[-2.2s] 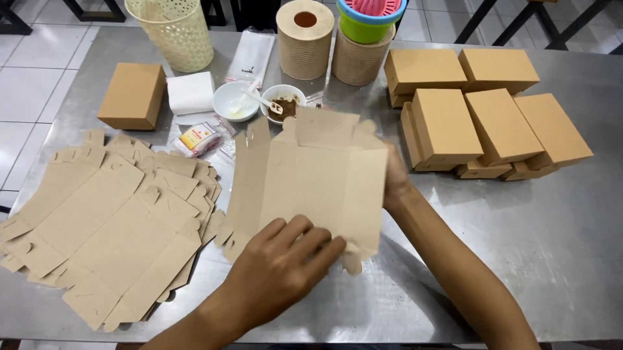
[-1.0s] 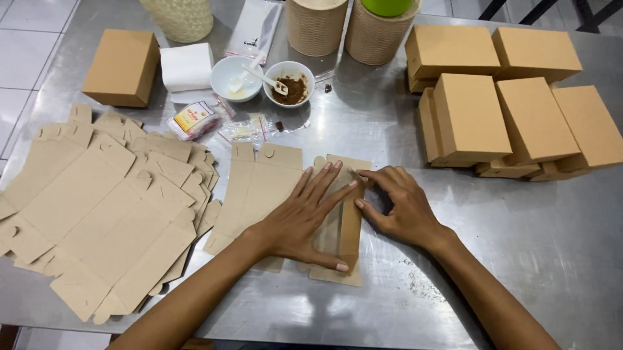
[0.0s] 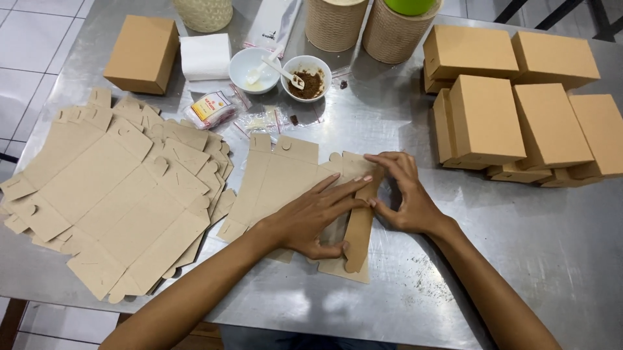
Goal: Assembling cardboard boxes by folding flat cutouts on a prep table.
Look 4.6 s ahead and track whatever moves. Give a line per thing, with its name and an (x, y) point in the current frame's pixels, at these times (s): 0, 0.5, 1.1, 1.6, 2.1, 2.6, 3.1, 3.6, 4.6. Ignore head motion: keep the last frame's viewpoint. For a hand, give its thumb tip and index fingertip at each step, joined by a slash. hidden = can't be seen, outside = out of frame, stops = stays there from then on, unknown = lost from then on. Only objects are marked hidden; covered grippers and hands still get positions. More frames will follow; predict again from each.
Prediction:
left hand: (343, 249)/(370, 204) (356, 242)/(363, 193) (357, 223)/(365, 189) (357, 225)/(365, 189) (356, 221)/(362, 187) (356, 220)/(361, 187) (360, 223)/(367, 186) stops
right hand: (371, 202)/(368, 159) (375, 186)/(374, 154) (364, 218)/(370, 159) (358, 245)/(363, 166) (357, 251)/(362, 165) (370, 202)/(377, 154) (375, 188)/(381, 156) (376, 185)/(381, 155) (365, 239)/(373, 158)

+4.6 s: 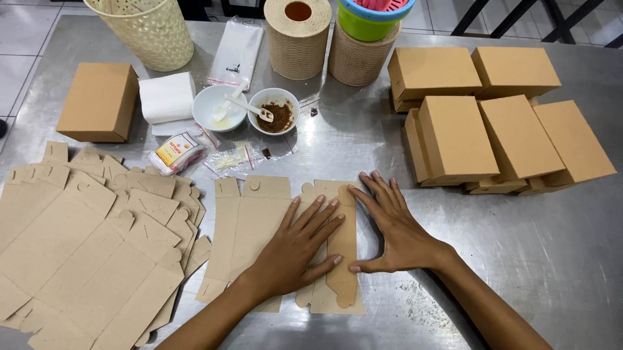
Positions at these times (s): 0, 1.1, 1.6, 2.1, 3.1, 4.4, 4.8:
flat cardboard box cutout: (282, 244) (281, 244) (281, 243) (281, 243) (282, 245) (300, 251) (303, 261)
left hand: (342, 258)/(346, 217) (342, 259)/(345, 218) (342, 259)/(346, 217) (343, 258)/(343, 221) (336, 271)/(327, 200) (212, 155)/(279, 160) (272, 193)/(269, 171)
right hand: (349, 272)/(348, 187) (355, 211)/(357, 183) (349, 237)/(354, 183) (348, 284)/(350, 185) (360, 240)/(324, 233) (371, 224)/(376, 213) (372, 249)/(392, 275)

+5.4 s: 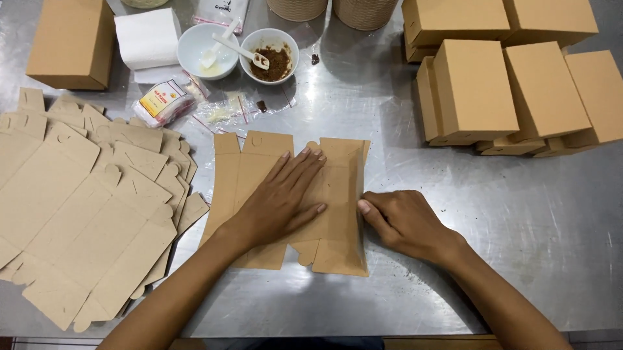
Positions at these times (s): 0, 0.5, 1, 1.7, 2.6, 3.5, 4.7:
left hand: (326, 207)/(325, 163) (327, 208)/(331, 196) (336, 235)/(345, 185) stops
right hand: (362, 200)/(373, 223) (353, 212)/(367, 220) (351, 222)/(363, 210) (353, 211)/(361, 143) (356, 195)/(361, 141) (353, 221)/(362, 143) (356, 199)/(362, 145)

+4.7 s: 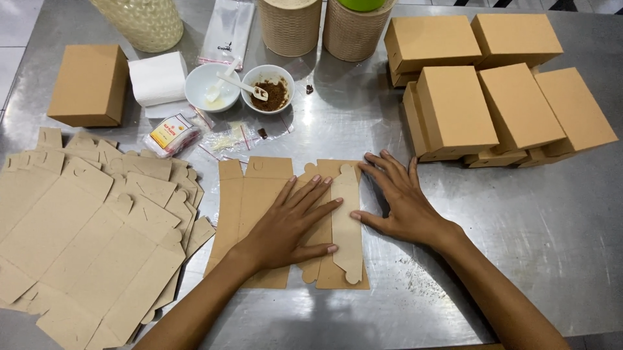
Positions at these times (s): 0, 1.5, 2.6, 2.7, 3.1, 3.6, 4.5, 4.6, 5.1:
flat cardboard box cutout: (288, 224) (288, 224) (288, 222) (287, 222) (287, 223) (288, 225) (309, 168) (302, 179) (294, 203)
left hand: (339, 251)/(343, 201) (339, 249)/(343, 203) (339, 249)/(344, 201) (338, 249)/(344, 201) (338, 251)/(340, 197) (337, 254)/(328, 179) (149, 144)/(227, 125) (236, 161)/(246, 127) (235, 171)/(246, 142)
right hand: (355, 216)/(357, 165) (353, 189)/(360, 162) (354, 258)/(355, 166) (353, 244)/(358, 163) (358, 205)/(356, 158) (367, 225)/(334, 198) (399, 210)/(406, 179) (386, 216)/(392, 184) (386, 210)/(385, 196)

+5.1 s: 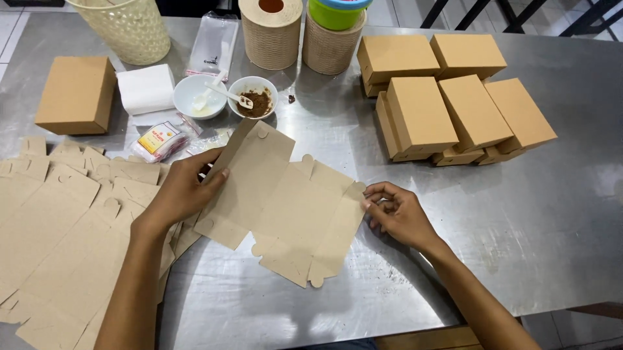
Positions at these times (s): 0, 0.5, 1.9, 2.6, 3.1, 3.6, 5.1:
flat cardboard box cutout: (280, 202) (263, 206) (261, 201) (259, 204) stops
left hand: (224, 173)/(233, 146) (312, 227)/(318, 193) (329, 242)/(333, 225) (327, 245)/(334, 228) (326, 244)/(334, 229) (327, 244)/(335, 229) (279, 314)/(319, 226)
right hand: (366, 207)/(364, 195) (350, 219)/(348, 215) (333, 218)/(352, 214) (341, 225)/(350, 216) (350, 228)/(348, 215) (352, 228)/(349, 215) (345, 229)/(351, 216)

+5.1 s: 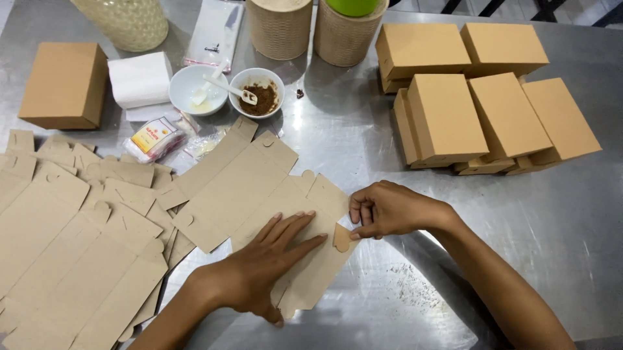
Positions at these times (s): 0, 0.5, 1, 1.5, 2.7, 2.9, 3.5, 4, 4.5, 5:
flat cardboard box cutout: (261, 214) (261, 210) (260, 212) (263, 219) (265, 252) (261, 251) (259, 246) stops
left hand: (279, 330)/(325, 238) (300, 302)/(321, 233) (303, 284)/(302, 278) (316, 279)/(313, 279) (322, 198)/(326, 191) (324, 202)/(327, 195) stops
right hand: (353, 241)/(360, 228) (348, 236)/(358, 231) (342, 228)/(358, 228) (343, 211)/(356, 216) (349, 185)/(332, 167) (348, 189)/(334, 160) (334, 201)/(335, 156) (337, 200)/(334, 157) (350, 189)/(336, 155) (352, 186)/(340, 154)

